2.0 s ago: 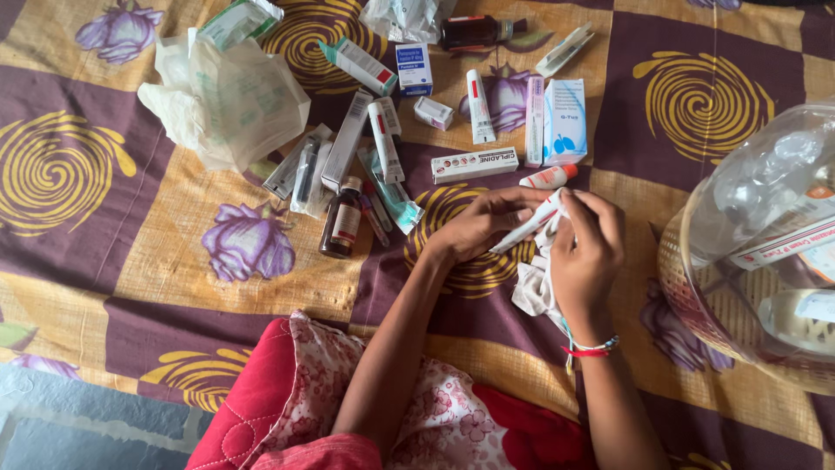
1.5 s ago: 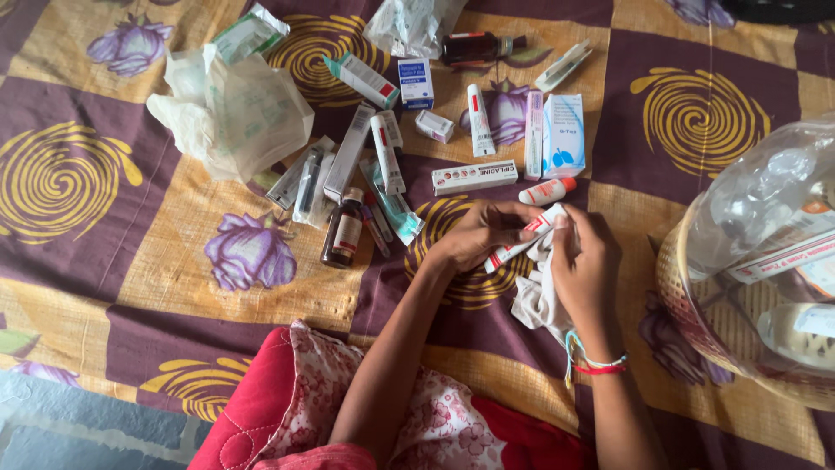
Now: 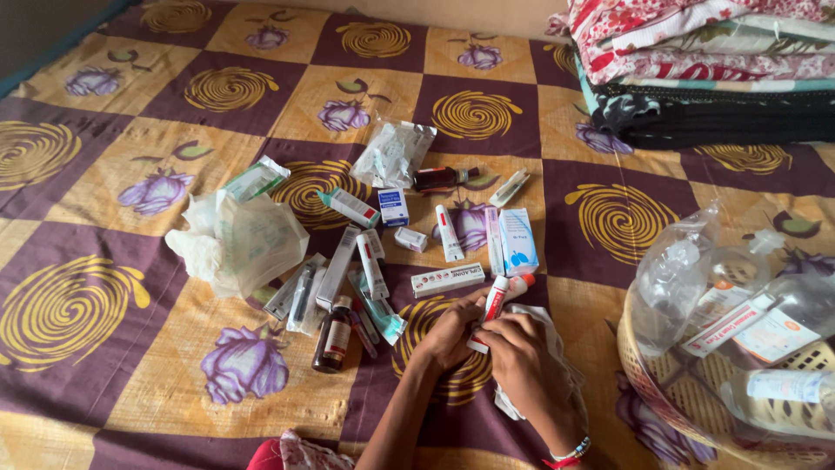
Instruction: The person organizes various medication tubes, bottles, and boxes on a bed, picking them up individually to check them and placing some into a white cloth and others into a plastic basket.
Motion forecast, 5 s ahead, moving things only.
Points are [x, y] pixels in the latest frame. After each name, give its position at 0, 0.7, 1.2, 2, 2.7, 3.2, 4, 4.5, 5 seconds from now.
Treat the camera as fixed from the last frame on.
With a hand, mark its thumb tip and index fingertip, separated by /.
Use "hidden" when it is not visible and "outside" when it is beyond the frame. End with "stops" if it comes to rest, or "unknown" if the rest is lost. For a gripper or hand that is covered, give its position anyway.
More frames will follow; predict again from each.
white and red ointment tube: [491, 311] [485, 299] [488, 312] [498, 321] [499, 317] [501, 329] [478, 313] [435, 276] hidden
white cloth: [541, 352] [545, 350] [542, 350] [518, 385] [520, 382] [528, 378] [548, 347] [557, 357] [569, 385]
left hand: [488, 305]/[508, 290] [476, 301]/[492, 284] [480, 308]/[499, 293] [503, 324]/[509, 300] [492, 312]/[508, 295] [506, 314]/[515, 330] [474, 289]/[492, 296] [445, 272]/[446, 260] [763, 317]/[798, 283]
right hand: [492, 343]/[481, 328] [484, 354]/[469, 343] [493, 348]/[483, 330] [520, 325]/[516, 289] [522, 331]/[511, 314] [535, 320]/[528, 301] [487, 330]/[486, 316] [495, 367]/[485, 347] [489, 368]/[489, 353]

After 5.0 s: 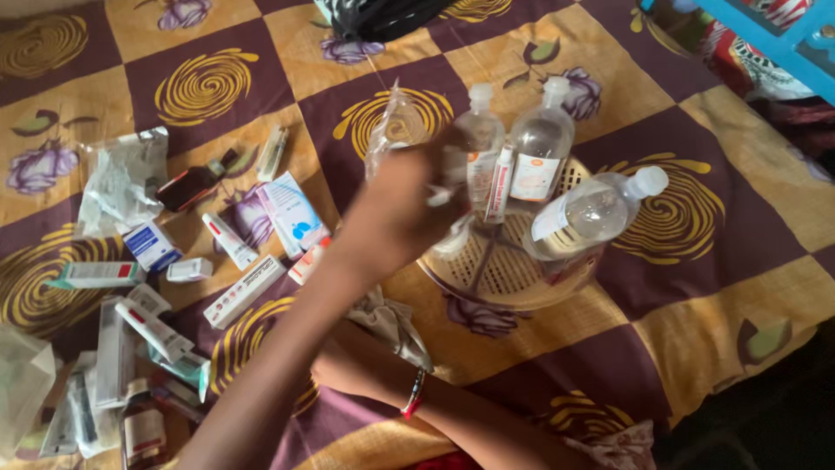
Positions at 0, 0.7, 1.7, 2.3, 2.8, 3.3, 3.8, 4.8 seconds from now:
white and red ointment tube: [231, 242] [231, 242] [209, 205] [279, 327] [303, 330] [313, 333] [312, 326] [286, 320]
white cloth: [389, 326] [363, 302] [314, 317] [301, 361] [317, 337] [319, 361] [301, 379] [300, 370]
left hand: [455, 200]/[462, 156] [481, 191]/[491, 159] [230, 235]/[231, 227] [267, 335]/[286, 316] [292, 331]/[306, 313] [302, 341]/[320, 313] [300, 331]/[319, 311] [293, 318]/[300, 318]
right hand: [306, 359]/[299, 346] [311, 358]/[302, 335] [277, 347]/[259, 343] [298, 303]/[283, 296] [290, 337]/[260, 331] [301, 307]/[290, 291] [284, 322]/[266, 298] [290, 317]/[267, 306]

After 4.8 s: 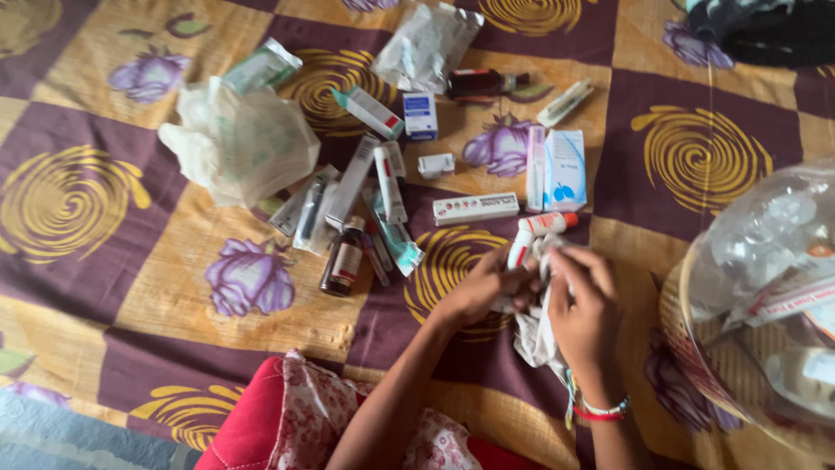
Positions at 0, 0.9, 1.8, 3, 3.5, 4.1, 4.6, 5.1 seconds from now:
white and red ointment tube: [517, 261] [521, 263] [509, 248] [519, 255] [510, 253] [517, 258] [518, 278] [505, 278]
white cloth: [539, 320] [548, 318] [560, 284] [575, 293] [572, 281] [572, 287] [558, 320] [577, 302]
left hand: [533, 266]/[534, 269] [530, 251]/[538, 242] [499, 231]/[520, 223] [514, 234]/[538, 234] [507, 232]/[522, 244] [513, 235]/[533, 229] [525, 246]/[541, 244] [519, 235]/[526, 268]
right hand: [557, 269]/[553, 247] [552, 277]/[545, 258] [512, 300]/[504, 296] [523, 284]/[523, 263] [518, 295]/[512, 289] [535, 287]/[527, 267] [547, 277]/[544, 247] [536, 282]/[541, 251]

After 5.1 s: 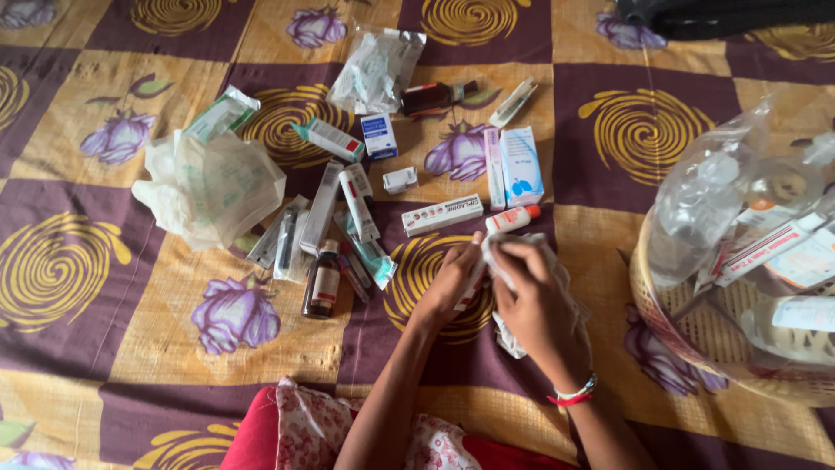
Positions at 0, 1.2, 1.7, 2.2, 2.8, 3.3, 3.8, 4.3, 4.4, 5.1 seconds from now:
white and red ointment tube: [474, 277] [472, 280] [477, 280] [471, 265] [476, 255] [493, 270] [469, 250] [469, 249] [464, 251] [506, 218]
white cloth: [535, 290] [536, 289] [516, 317] [533, 279] [536, 280] [514, 313] [528, 276] [525, 272] [529, 273] [550, 285]
left hand: [479, 233]/[493, 264] [476, 236]/[496, 243] [488, 239]/[504, 254] [464, 233]/[484, 226] [471, 231]/[490, 227] [503, 248]/[515, 257] [460, 230]/[481, 231] [463, 230]/[485, 231] [455, 225]/[480, 229] [490, 203]/[491, 177]
right hand: [496, 276]/[493, 246] [494, 281]/[490, 245] [504, 262]/[498, 236] [481, 293]/[470, 284] [480, 289]/[474, 273] [533, 259]/[525, 233] [475, 302]/[466, 292] [482, 290]/[471, 283] [472, 306]/[460, 297] [507, 287]/[502, 273]

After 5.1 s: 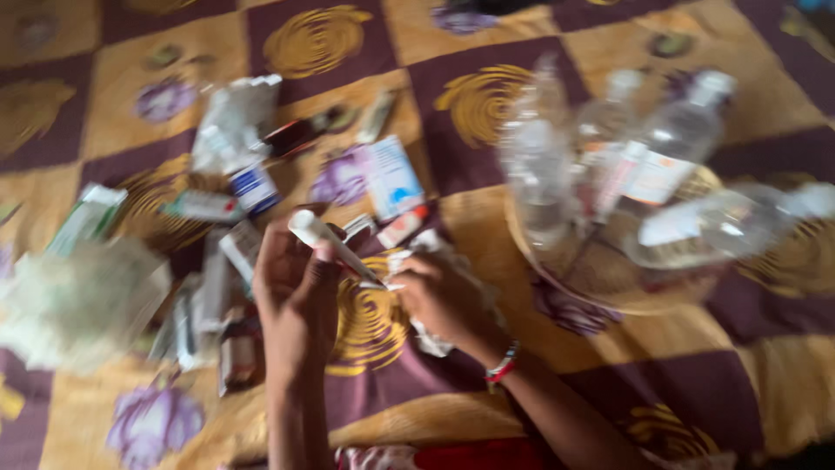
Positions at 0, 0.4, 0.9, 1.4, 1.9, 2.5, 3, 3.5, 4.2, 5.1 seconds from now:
white and red ointment tube: [335, 248] [491, 211] [654, 172] [606, 255] stops
white and red ointment tube: [240, 261] [240, 261] [240, 261] [240, 261] [292, 275] [368, 295] [418, 297] [418, 299] [399, 272] [401, 290]
white cloth: [441, 281] [437, 262] [444, 272] [432, 274] [438, 304] [434, 320] [458, 335] [457, 332] [443, 285] [438, 306]
left hand: [326, 236]/[320, 211] [676, 178]/[691, 137] [665, 202]/[684, 190] [651, 192]/[657, 169] [277, 265]/[248, 239] [359, 288]/[377, 271] [411, 290]/[428, 277] [412, 281]/[429, 276] [389, 276]/[397, 263] [389, 276]/[402, 265]
right hand: [404, 297]/[395, 285] [411, 296]/[408, 287] [421, 302]/[406, 292] [406, 308]/[400, 297] [411, 312]/[397, 301] [440, 273]/[438, 256] [424, 280]/[419, 256] [426, 279]/[427, 256] [408, 321]/[392, 317] [411, 310]/[392, 298]

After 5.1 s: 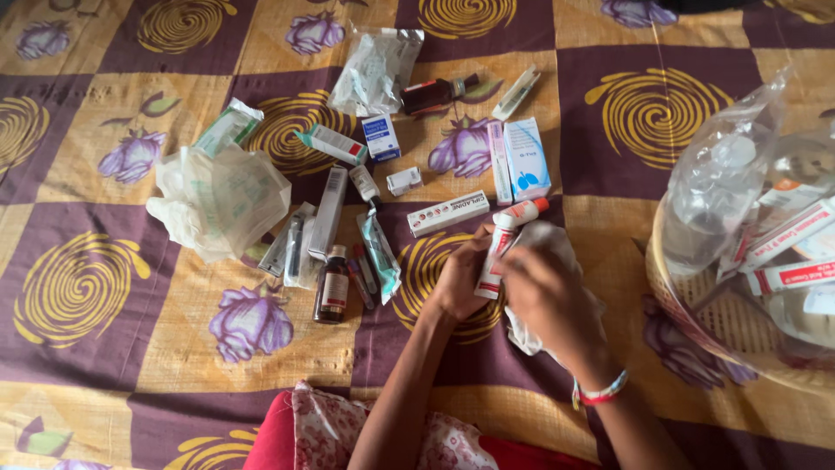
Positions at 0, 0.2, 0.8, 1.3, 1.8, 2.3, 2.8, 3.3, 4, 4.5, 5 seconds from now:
white and red ointment tube: [496, 256] [503, 265] [496, 250] [492, 243] [508, 258] [492, 237] [502, 245] [515, 268] [516, 262] [513, 266] [511, 254]
white cloth: [541, 281] [527, 314] [537, 290] [539, 285] [529, 302] [545, 264] [552, 264] [533, 312] stops
left hand: [489, 239]/[503, 231] [501, 244]/[512, 234] [492, 236]/[503, 230] [484, 233]/[499, 218] [505, 248]/[518, 233] [487, 237]/[500, 220] [495, 236]/[507, 230] [512, 252]/[526, 246] [514, 255]/[526, 242] [511, 257]/[526, 245] [505, 248]/[518, 232]
right hand: [510, 277]/[496, 259] [522, 254]/[512, 220] [506, 271]/[496, 257] [508, 266]/[499, 252] [520, 256]/[513, 238] [509, 294]/[488, 285] [514, 295]/[496, 282] [536, 259]/[530, 237] [545, 258]/[537, 229] [528, 254]/[534, 227] [533, 261]/[524, 221]

